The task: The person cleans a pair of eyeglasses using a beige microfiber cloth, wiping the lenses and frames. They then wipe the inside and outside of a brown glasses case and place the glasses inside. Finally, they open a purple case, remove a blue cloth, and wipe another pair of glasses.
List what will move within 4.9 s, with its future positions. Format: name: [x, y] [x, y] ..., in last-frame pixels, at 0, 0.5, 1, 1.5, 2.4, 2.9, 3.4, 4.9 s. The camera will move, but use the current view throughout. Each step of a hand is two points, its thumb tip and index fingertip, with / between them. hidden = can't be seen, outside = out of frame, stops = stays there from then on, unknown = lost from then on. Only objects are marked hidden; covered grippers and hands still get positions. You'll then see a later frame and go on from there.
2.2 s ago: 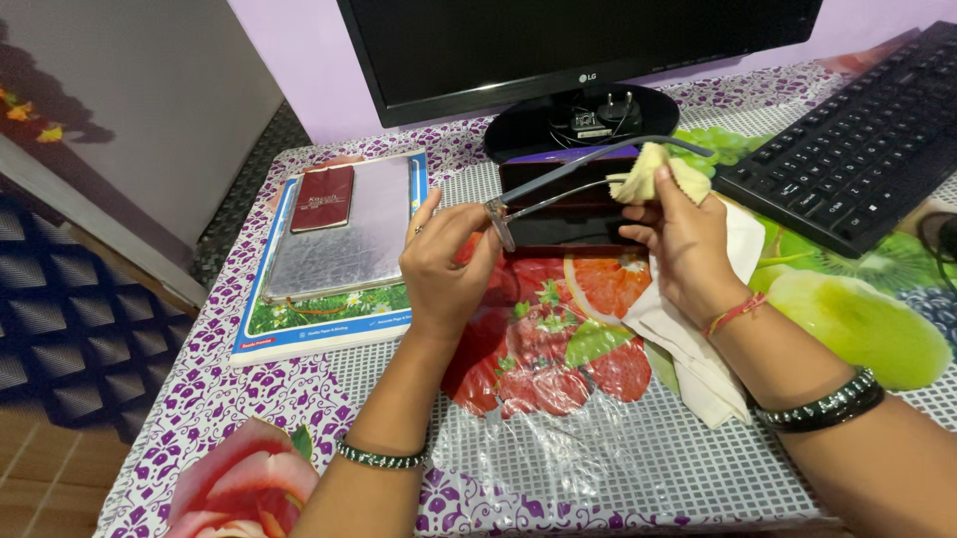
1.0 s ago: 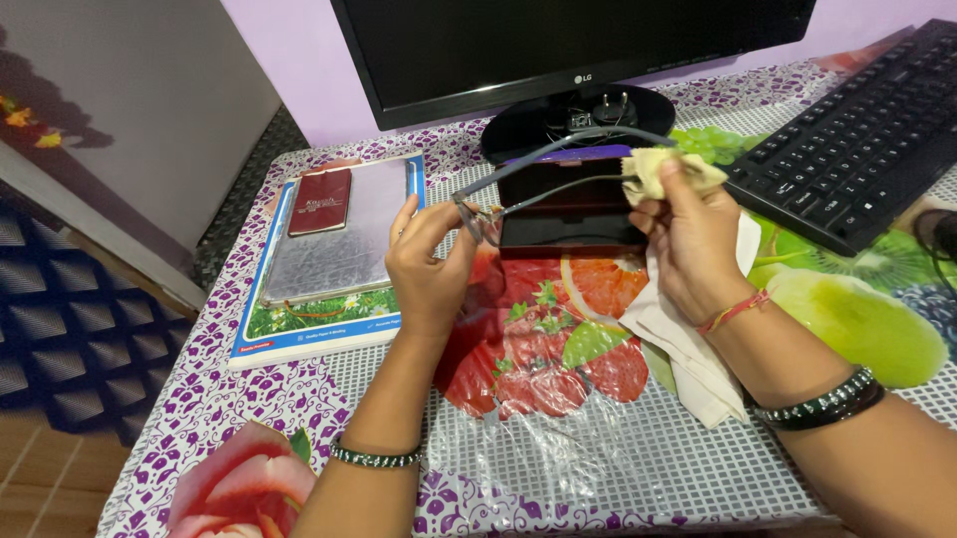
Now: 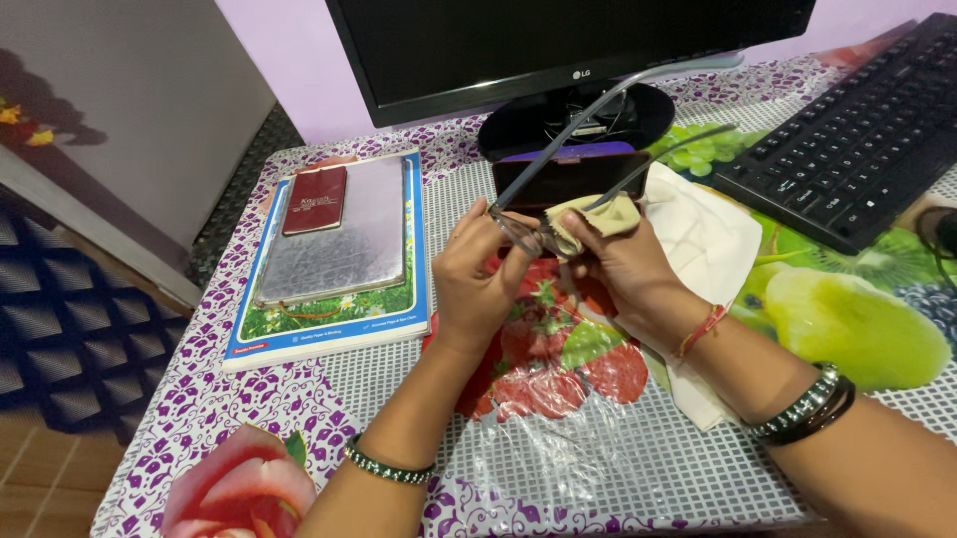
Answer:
grey-framed eyeglasses: [546, 217] [520, 213] [489, 202] [507, 210] [522, 224] [537, 224] [537, 230] [521, 218]
beige microfiber cloth: [592, 223] [664, 186] [678, 182] [600, 208] [576, 226] [573, 235] [569, 233] [609, 187]
left hand: [532, 237]/[532, 227] [499, 227]/[497, 218] [466, 217]/[460, 210] [473, 222]/[471, 211] [491, 228]/[494, 213] [522, 242]/[518, 228] [520, 248]/[517, 238] [511, 243]/[504, 229]
right hand: [568, 217]/[569, 218] [648, 170]/[639, 180] [670, 166]/[658, 168] [576, 220]/[575, 202] [564, 233]/[552, 226] [554, 241]/[538, 228] [556, 252]/[546, 225] [626, 168]/[602, 179]

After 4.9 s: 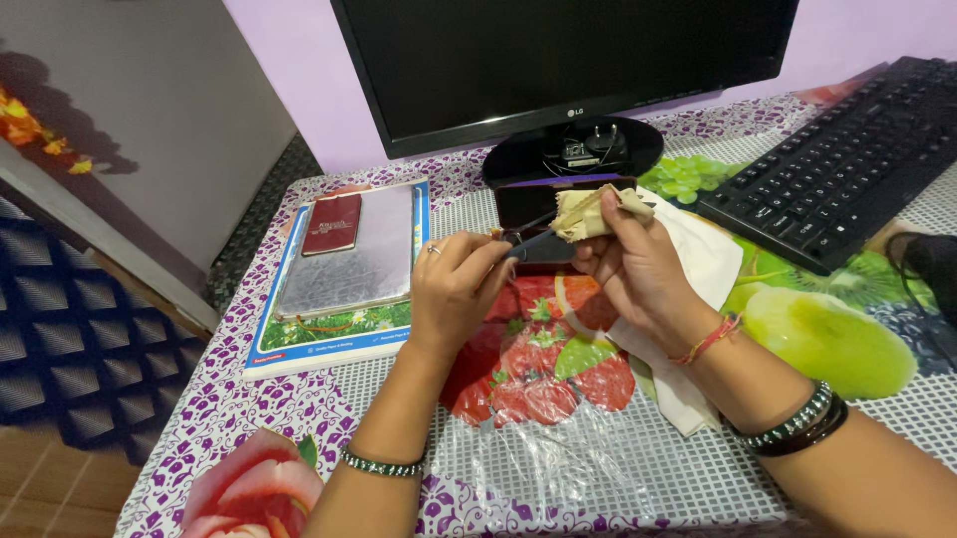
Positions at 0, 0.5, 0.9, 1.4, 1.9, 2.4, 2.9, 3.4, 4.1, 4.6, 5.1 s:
grey-framed eyeglasses: [519, 239] [522, 236] [523, 238] [529, 237] [514, 233] [489, 231] [505, 230] [545, 228] [537, 235] [548, 235] [546, 237]
beige microfiber cloth: [598, 212] [630, 200] [562, 249] [574, 251] [612, 221] [591, 246] [568, 243] [527, 253] [536, 254] [531, 252] [523, 267]
left hand: [510, 262]/[504, 249] [510, 261]/[502, 253] [506, 253]/[499, 245] [526, 264]/[522, 254] [500, 254]/[496, 243] [466, 235]/[457, 224] [458, 224]/[452, 214] [503, 241]/[500, 222] [489, 235]/[486, 221] [503, 242]/[501, 229] [494, 238]/[494, 225]
right hand: [613, 195]/[593, 205] [652, 188]/[616, 206] [559, 250]/[550, 251] [550, 251]/[544, 254] [625, 203]/[599, 218] [593, 243]/[575, 249] [558, 260]/[563, 233] [521, 302]/[521, 243] [562, 280]/[555, 273] [558, 279]/[528, 249] [545, 295]/[515, 268]

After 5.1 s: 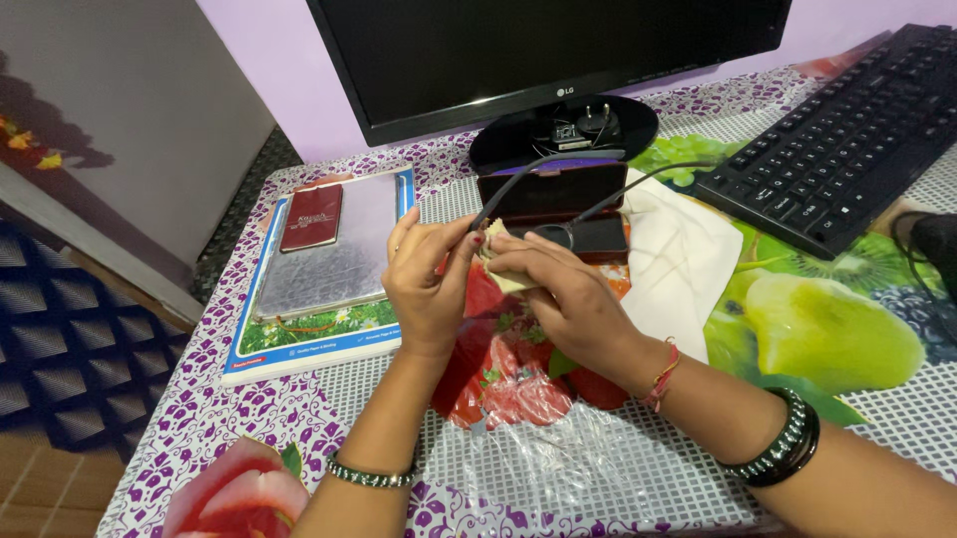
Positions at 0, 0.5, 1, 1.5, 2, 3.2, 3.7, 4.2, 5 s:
grey-framed eyeglasses: [526, 229] [480, 217] [481, 223] [480, 211] [350, 205] [318, 232] stops
beige microfiber cloth: [504, 260] [548, 220] [534, 222] [534, 239] [538, 246] [523, 245] [492, 267] [497, 325] [497, 325]
brown glasses case: [556, 211] [556, 211] [556, 211] [556, 211] [556, 211] [521, 212] [444, 212] [466, 212] [513, 218]
white cloth: [677, 271] [677, 271] [677, 271] [677, 271] [677, 271] [677, 271] [677, 271] [655, 325] [591, 367]
left hand: [472, 231]/[471, 218] [447, 222]/[438, 209] [451, 222]/[445, 208] [436, 220]/[428, 210] [326, 219]/[317, 208] [454, 219]/[412, 186] [398, 214]/[416, 209] [413, 217]/[430, 207] [467, 245]/[477, 213]
right hand: [529, 289]/[496, 262] [583, 239]/[555, 213] [559, 260]/[530, 218] [552, 257]/[535, 238] [558, 256]/[546, 243] [553, 278]/[527, 254] [539, 297]/[507, 273] [622, 236]/[604, 216] [516, 305]/[486, 300]

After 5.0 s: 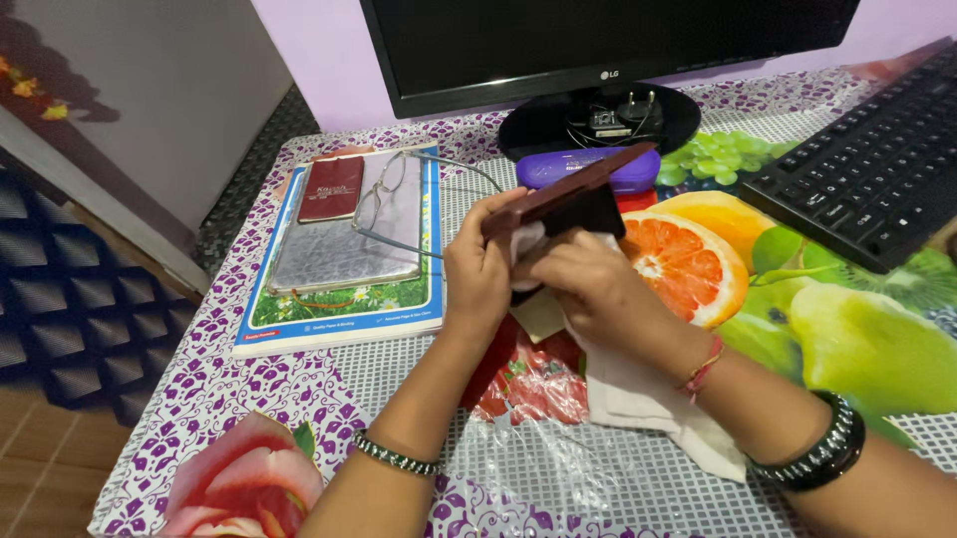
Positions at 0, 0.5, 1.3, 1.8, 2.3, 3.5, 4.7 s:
beige microfiber cloth: [538, 315] [538, 315] [538, 315] [538, 315] [538, 315] [536, 284] [611, 253]
brown glasses case: [568, 203] [542, 221] [568, 234] [567, 238] [559, 233] [463, 167] [494, 173]
white cloth: [636, 366] [662, 324] [629, 258] [648, 291] [657, 284] [683, 297] [683, 297]
left hand: [502, 230]/[516, 196] [488, 213]/[488, 204] [515, 234]/[521, 200] [519, 240]/[528, 210] [501, 233]/[509, 204] [410, 205]/[400, 181] [428, 201]/[426, 174]
right hand: [551, 296]/[522, 288] [627, 238]/[605, 221] [560, 259]/[524, 227] [629, 241]/[598, 220] [646, 236]/[621, 206] [544, 308]/[537, 279] [622, 212]/[639, 211]

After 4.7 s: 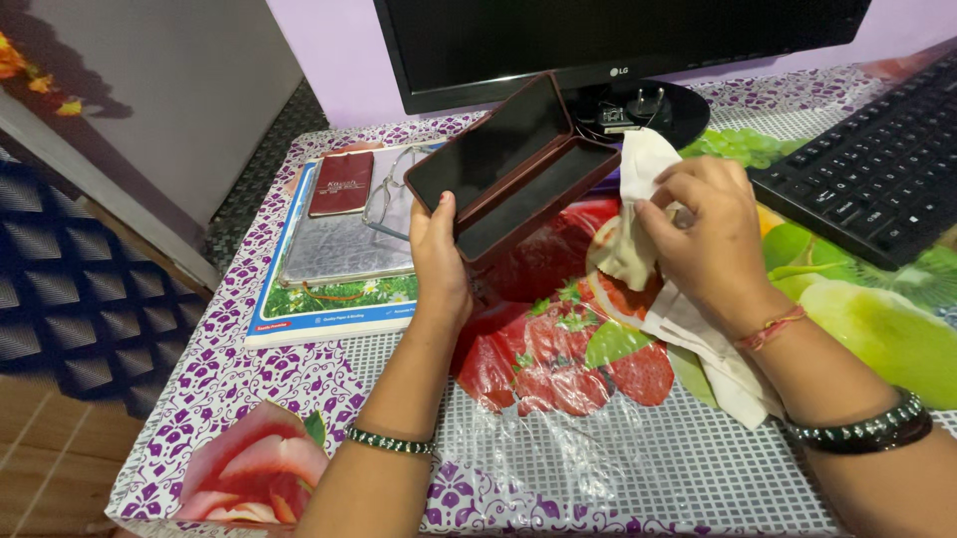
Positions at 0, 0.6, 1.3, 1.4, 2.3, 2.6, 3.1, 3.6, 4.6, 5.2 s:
grey-framed eyeglasses: [389, 188] [389, 188] [389, 188] [389, 188] [389, 188] [389, 188] [389, 188] [391, 193] [575, 262] [580, 268]
beige microfiber cloth: [631, 248] [647, 229] [497, 239] [504, 243] [554, 240] [578, 248] [587, 260] [583, 266] [595, 265] [595, 265]
brown glasses case: [511, 169] [521, 191] [546, 210] [543, 210] [562, 219] [582, 227] [590, 236] [586, 244] stops
left hand: [445, 196]/[442, 169] [456, 201]/[461, 183] [486, 213]/[499, 208] [486, 208]/[500, 206] [497, 215]/[508, 198] [515, 217]/[525, 207] [436, 222]/[451, 183] [383, 242]/[382, 223] [514, 238]/[517, 219] [524, 267]/[528, 249]
right hand: [640, 208]/[657, 207] [670, 170]/[665, 168] [552, 263]/[537, 255] [559, 262]/[545, 256] [629, 228]/[629, 219] [634, 211]/[654, 185] [633, 223]/[632, 210] [626, 220]/[632, 207] [646, 211]/[649, 201] [662, 198]/[655, 185]

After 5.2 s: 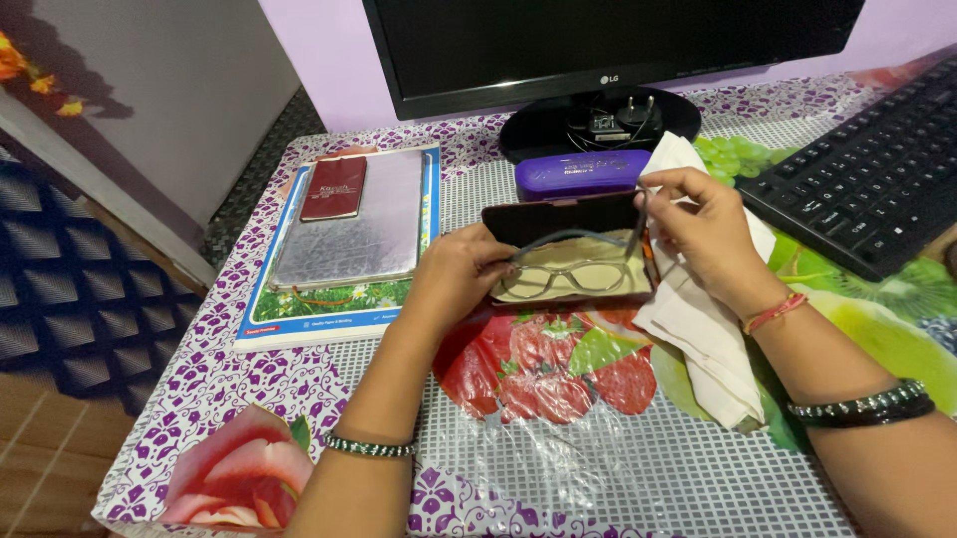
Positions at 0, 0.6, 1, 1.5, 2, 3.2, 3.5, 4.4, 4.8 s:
brown glasses case: [568, 250] [568, 250] [568, 250] [568, 250] [570, 251] [561, 255] [559, 256] [558, 236] [544, 236]
white cloth: [695, 299] [695, 299] [695, 299] [695, 299] [695, 299] [695, 299] [695, 299] [677, 274] [608, 250]
left hand: [510, 269]/[515, 250] [518, 273]/[524, 260] [493, 258]/[494, 246] [496, 268]/[473, 256] [503, 267]/[500, 257] [535, 297]/[525, 233] [540, 294]/[537, 230] [537, 284]/[510, 178] [562, 278]/[489, 161]
right hand: [647, 202]/[641, 189] [606, 230]/[593, 207] [591, 269]/[574, 249] [633, 207]/[637, 183] [627, 222]/[631, 199] [598, 276]/[579, 221] [594, 279]/[578, 225] [682, 200]/[663, 170] [576, 249]/[553, 213]

